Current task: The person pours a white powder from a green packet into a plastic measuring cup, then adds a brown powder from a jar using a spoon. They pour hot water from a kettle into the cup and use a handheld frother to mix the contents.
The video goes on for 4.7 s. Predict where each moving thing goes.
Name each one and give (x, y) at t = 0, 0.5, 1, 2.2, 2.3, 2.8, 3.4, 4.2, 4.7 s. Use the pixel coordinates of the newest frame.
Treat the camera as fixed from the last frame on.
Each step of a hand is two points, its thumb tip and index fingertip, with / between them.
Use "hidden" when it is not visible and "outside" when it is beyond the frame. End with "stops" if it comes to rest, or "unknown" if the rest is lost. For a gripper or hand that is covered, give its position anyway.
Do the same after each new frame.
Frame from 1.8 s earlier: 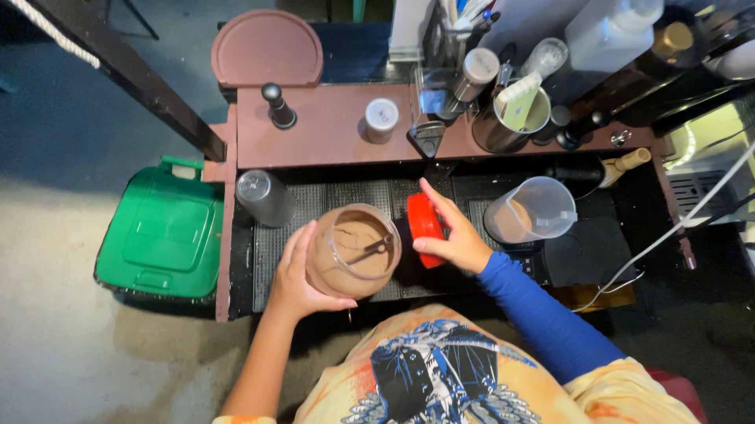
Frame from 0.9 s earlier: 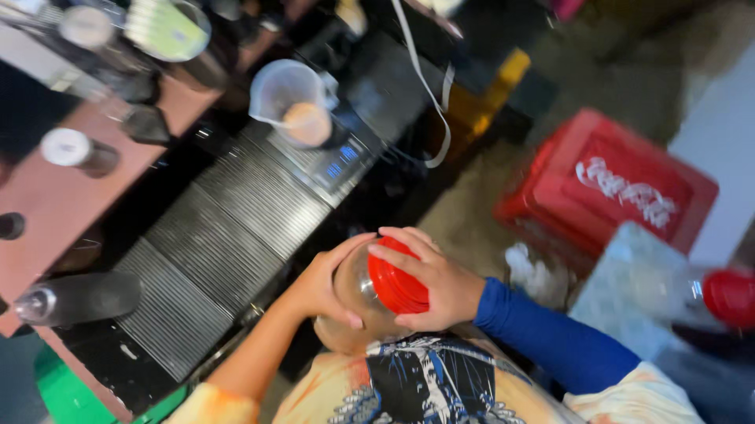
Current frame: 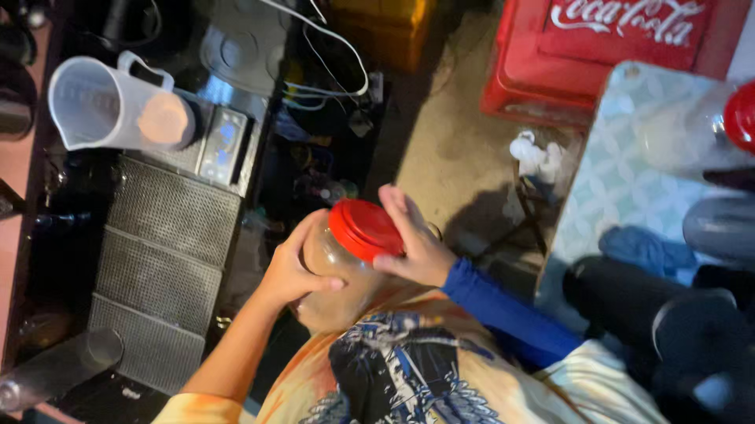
clear jar of brown powder: (342, 273) (291, 179) hidden hidden hidden hidden hidden hidden hidden
red jar lid: (366, 230) (284, 188) hidden hidden hidden hidden hidden hidden hidden
black electric kettle: (655, 320) (655, 320) (655, 320) (623, 280) (625, 259) (466, 103) (258, 25) outside outside
left hand: (341, 286)/(321, 212) (312, 199)/(311, 197) (294, 157)/(299, 164) (507, 294)/(503, 271) (482, 273)/(480, 248) (180, 189)/(191, 178) (277, 161)/(260, 119) (138, 215)/(150, 220) (201, 221)/(160, 223)
right hand: (375, 261)/(386, 193) (286, 144)/(286, 145) (274, 180)/(275, 178) (607, 325)/(625, 322) (617, 316)/(623, 313) (508, 146)/(510, 161) outside outside outside

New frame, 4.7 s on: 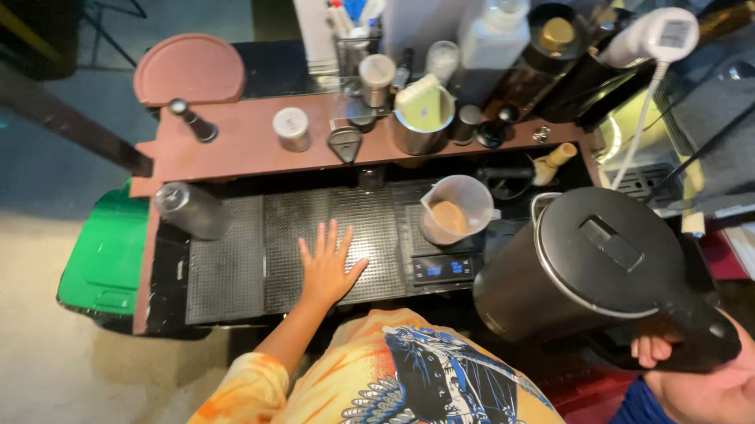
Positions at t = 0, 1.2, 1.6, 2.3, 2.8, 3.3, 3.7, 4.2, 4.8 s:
black electric kettle: (584, 271) (345, 226) (347, 225) stops
left hand: (365, 262)/(347, 228) (209, 251)/(187, 206) (191, 223)/(182, 219) (189, 219)/(162, 204) (188, 218)/(177, 206) (190, 217)/(169, 201) (195, 219)/(173, 203) (192, 220)/(170, 203) (198, 227)/(151, 191)
right hand: outside/(673, 349) (411, 257)/(378, 253) stops

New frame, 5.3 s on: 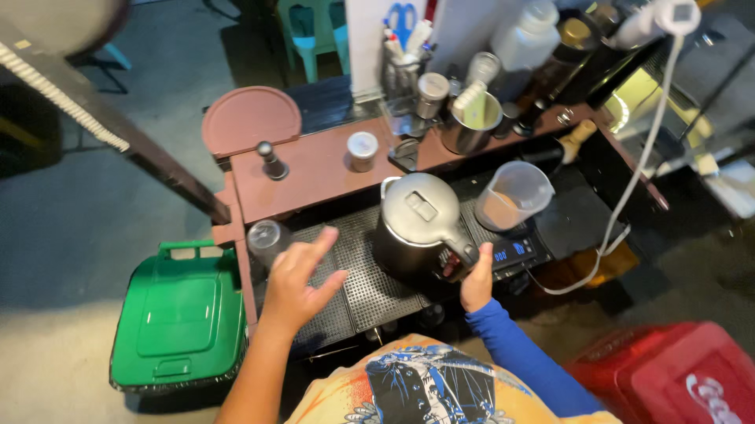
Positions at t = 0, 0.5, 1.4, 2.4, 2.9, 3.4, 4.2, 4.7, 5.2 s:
black electric kettle: (416, 226) (491, 248) (604, 200) (582, 176) (580, 173) (581, 173) (577, 173) (578, 178) (584, 178)
left hand: (345, 279)/(330, 235) (519, 230)/(499, 205) (566, 134)/(547, 146) (539, 125)/(519, 138) (532, 125)/(514, 137) (528, 125)/(510, 138) (520, 125)/(501, 140) (519, 129)/(500, 142) (526, 130)/(507, 144)
right hand: (492, 242)/(454, 255) (577, 271)/(548, 268) (695, 161)/(672, 184) (659, 128)/(669, 135) (651, 121)/(663, 127) (648, 118)/(662, 125) (639, 117)/(653, 125) (638, 120)/(651, 129) (647, 120)/(663, 129)

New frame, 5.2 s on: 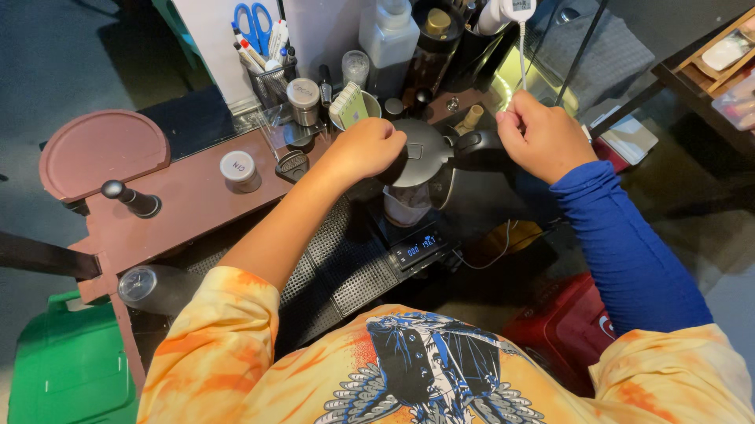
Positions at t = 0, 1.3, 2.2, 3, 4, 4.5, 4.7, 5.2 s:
black electric kettle: (458, 177) (461, 173) (469, 173) (558, 262) outside hidden hidden hidden
left hand: (399, 134)/(387, 148) (402, 129)/(389, 145) (419, 123)/(407, 138) (367, 218)/(364, 226) (450, 309)/(447, 314) (453, 289)/(433, 283) (406, 264)/(386, 261) (320, 270)/(320, 269)
right hand: (501, 116)/(517, 122) (507, 111)/(520, 119) (535, 110)/(538, 124) (676, 296)/(627, 289) outside (713, 393)/(716, 397) (705, 241)/(720, 244) outside

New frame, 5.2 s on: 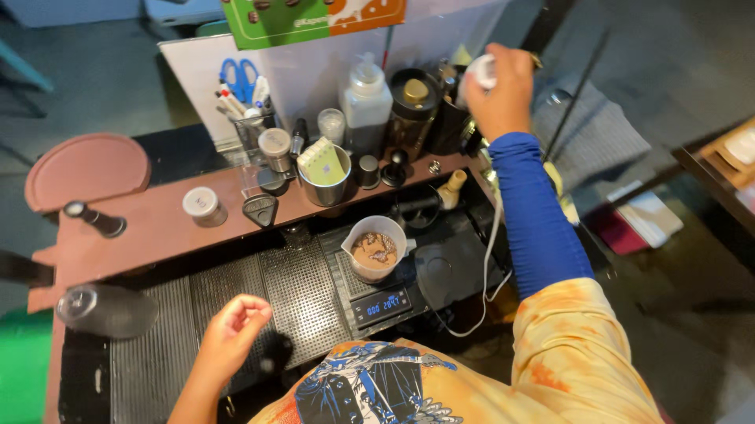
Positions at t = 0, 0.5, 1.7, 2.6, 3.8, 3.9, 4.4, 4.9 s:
white handheld frother: (478, 78) (645, 97) (492, 215) (418, 226) (423, 213) (422, 213) (420, 212) (400, 222)
translucent frother cap: hidden (497, 89) (302, 286) (295, 262) (297, 268) stops
left hand: (267, 313)/(268, 312) (380, 232)/(358, 195) (320, 302)/(298, 290) (302, 270)/(290, 253) stops
right hand: (472, 74)/(489, 44) (654, 137)/(700, 86) (515, 207)/(506, 198) (400, 218)/(408, 214) (406, 204)/(412, 201) (403, 205)/(410, 201) (401, 205)/(409, 200) (378, 220)/(386, 212)

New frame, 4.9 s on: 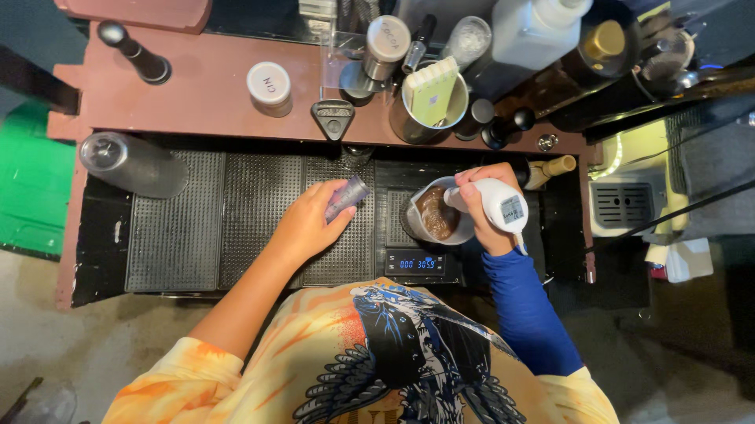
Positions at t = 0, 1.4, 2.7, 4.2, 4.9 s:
white handheld frother: (492, 203) (498, 202) (504, 210) (511, 213) (519, 221)
right hand: (464, 186)/(476, 179) (465, 191)/(478, 180) (485, 200)/(491, 186) (487, 202)/(495, 190) (497, 208)/(504, 198)

